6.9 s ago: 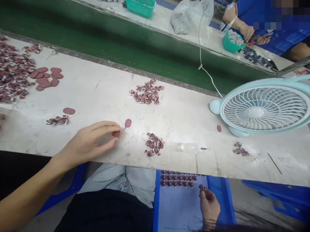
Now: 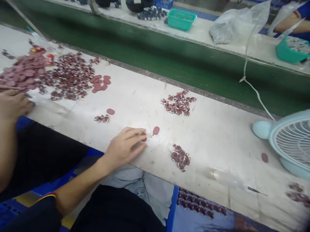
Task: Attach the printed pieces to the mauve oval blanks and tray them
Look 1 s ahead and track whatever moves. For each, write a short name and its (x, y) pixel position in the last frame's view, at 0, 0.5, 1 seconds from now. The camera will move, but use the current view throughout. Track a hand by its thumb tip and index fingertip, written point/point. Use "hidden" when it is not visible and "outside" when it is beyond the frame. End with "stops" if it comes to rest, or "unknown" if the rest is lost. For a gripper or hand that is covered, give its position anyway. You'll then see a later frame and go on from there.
mauve oval blank: (143, 137) (142, 137) (134, 143)
left hand: (146, 145)/(149, 143) (142, 139)/(145, 136) (139, 143)/(141, 140)

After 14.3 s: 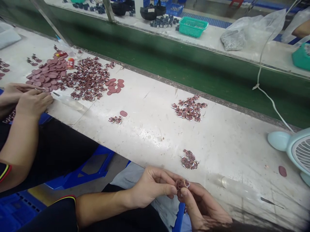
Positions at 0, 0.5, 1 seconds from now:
mauve oval blank: (181, 186) (184, 188) outside
left hand: (181, 195)/(174, 190) (184, 196)/(176, 192) (163, 163)/(162, 166)
right hand: (179, 187)/(181, 184) (182, 188)/(185, 183) outside

